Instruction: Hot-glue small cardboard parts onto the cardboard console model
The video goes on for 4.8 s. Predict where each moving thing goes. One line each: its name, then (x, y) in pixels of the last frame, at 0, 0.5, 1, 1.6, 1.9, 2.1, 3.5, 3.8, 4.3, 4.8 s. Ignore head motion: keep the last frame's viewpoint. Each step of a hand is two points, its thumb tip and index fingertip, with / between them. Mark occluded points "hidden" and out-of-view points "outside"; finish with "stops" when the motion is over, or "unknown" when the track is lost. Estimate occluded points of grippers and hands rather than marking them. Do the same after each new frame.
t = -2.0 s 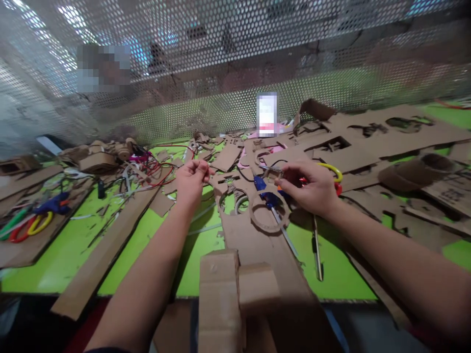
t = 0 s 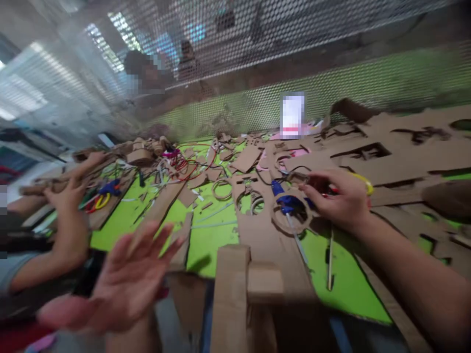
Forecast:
cardboard ring with tab: (291, 210) (292, 212) (291, 213) (291, 215) (289, 217) (288, 218) (335, 269) (336, 272) (342, 274) (339, 271)
left hand: (59, 288)/(104, 235) outside/(189, 226) outside/(177, 253) (216, 214)/(219, 196) (222, 205)/(224, 191) (224, 204)/(227, 194) (269, 232)/(261, 203) (270, 234)/(263, 202) (269, 229)/(263, 201) (268, 234)/(263, 200)

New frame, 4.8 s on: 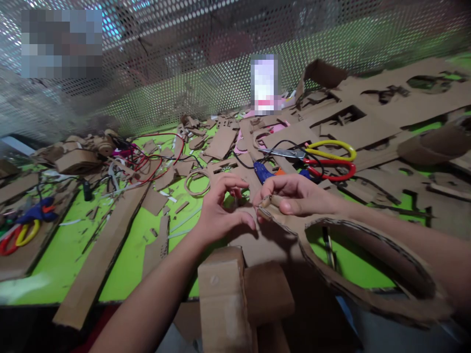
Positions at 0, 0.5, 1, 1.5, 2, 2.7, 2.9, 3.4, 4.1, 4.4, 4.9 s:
cardboard ring with tab: (357, 261) (365, 246) (360, 239) (306, 240) (270, 231) (261, 239) (262, 242) (262, 243) (261, 244) (259, 246) (253, 237)
left hand: (259, 229)/(246, 188) (256, 212)/(247, 206) (163, 182)/(240, 169) (224, 190)/(228, 191) (249, 209)/(242, 186) (246, 214)/(248, 202) (246, 214)/(248, 202) (254, 219)/(252, 205) (256, 220)/(250, 207) (254, 220)/(249, 206) (241, 205)/(237, 191)
right hand: (280, 208)/(266, 202) (284, 198)/(271, 194) (288, 188)/(274, 184) (282, 186)/(279, 177) (269, 203)/(269, 191) (266, 210)/(265, 201) (266, 211)/(264, 200) (266, 212)/(265, 203) (264, 212)/(261, 203) (265, 215)/(260, 201) (287, 185)/(275, 169)

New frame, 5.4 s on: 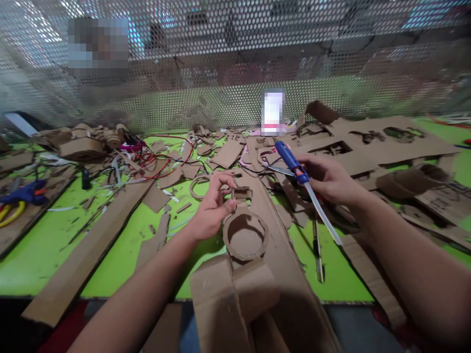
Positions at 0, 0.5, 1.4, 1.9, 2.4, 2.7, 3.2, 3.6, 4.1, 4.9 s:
cardboard ring with tab: (245, 231) (243, 236) (252, 244) (255, 248) (257, 251) stops
blue hot glue gun: (292, 163) (270, 198) stops
left hand: (238, 200)/(234, 189) (241, 208)/(237, 198) (253, 217)/(250, 208) (255, 221)/(252, 211) (259, 228)/(254, 217) stops
right hand: (297, 181)/(288, 163) (286, 198)/(267, 191) (268, 222)/(262, 207) (268, 222)/(264, 211) (268, 225)/(265, 217) (268, 225)/(264, 218) (268, 225)/(265, 219) (268, 225)/(263, 218) (268, 225)/(263, 219) (268, 225)/(267, 221)

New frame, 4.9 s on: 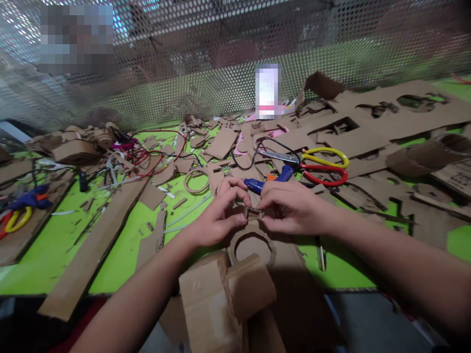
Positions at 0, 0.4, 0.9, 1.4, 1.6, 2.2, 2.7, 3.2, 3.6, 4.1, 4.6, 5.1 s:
cardboard ring with tab: (252, 245) (251, 246) (252, 244) (252, 236) (252, 235) (248, 233) (250, 234) (249, 235) (247, 237) (250, 241) (251, 235) (248, 236)
left hand: (251, 221)/(248, 209) (252, 223)/(249, 211) (250, 221)/(246, 190) (228, 189)/(221, 192) (222, 185)/(219, 190) (249, 212)/(240, 205) (247, 213)/(242, 210) (250, 215)/(248, 212) (241, 211)/(240, 209) (246, 211)/(250, 204) (248, 213)/(248, 203) (249, 209)/(250, 199)
right hand: (263, 216)/(261, 213) (264, 218)/(265, 216) (263, 215)/(262, 209) (264, 207)/(263, 198) (264, 206)/(263, 197) (263, 209)/(262, 201) (264, 212)/(263, 205) (263, 212)/(261, 204) (261, 214)/(260, 206) (261, 211)/(255, 204) (260, 208)/(256, 202) (260, 206)/(254, 199)

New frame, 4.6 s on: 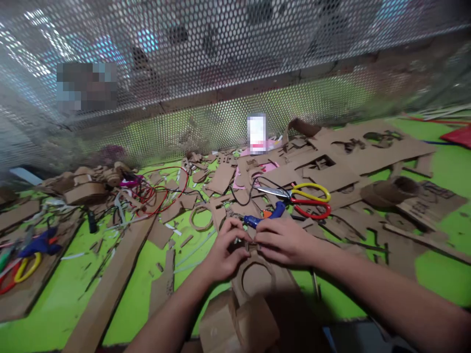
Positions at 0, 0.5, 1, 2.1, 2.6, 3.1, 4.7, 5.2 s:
left hand: (251, 252)/(251, 243) (252, 249)/(252, 239) (250, 248)/(252, 241) (255, 257)/(252, 245) (253, 255)/(252, 247) (252, 253)/(251, 245) (233, 241)/(235, 240) (257, 295)/(253, 282)

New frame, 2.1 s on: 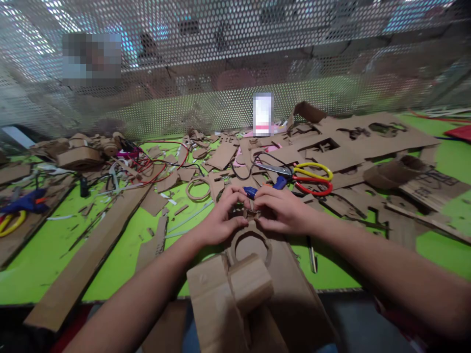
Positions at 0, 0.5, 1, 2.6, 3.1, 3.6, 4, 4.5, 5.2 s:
cardboard ring with tab: (250, 244) (249, 246) (248, 245) hidden (257, 227) (256, 231) (254, 230) (256, 223) (242, 217)
left hand: (251, 221)/(249, 210) (249, 220)/(249, 212) (249, 217)/(249, 209) (231, 198)/(232, 203) (252, 244)/(249, 232) (254, 244)/(248, 239) (252, 241)/(252, 229) (250, 232)/(249, 219) (241, 219)/(235, 205)

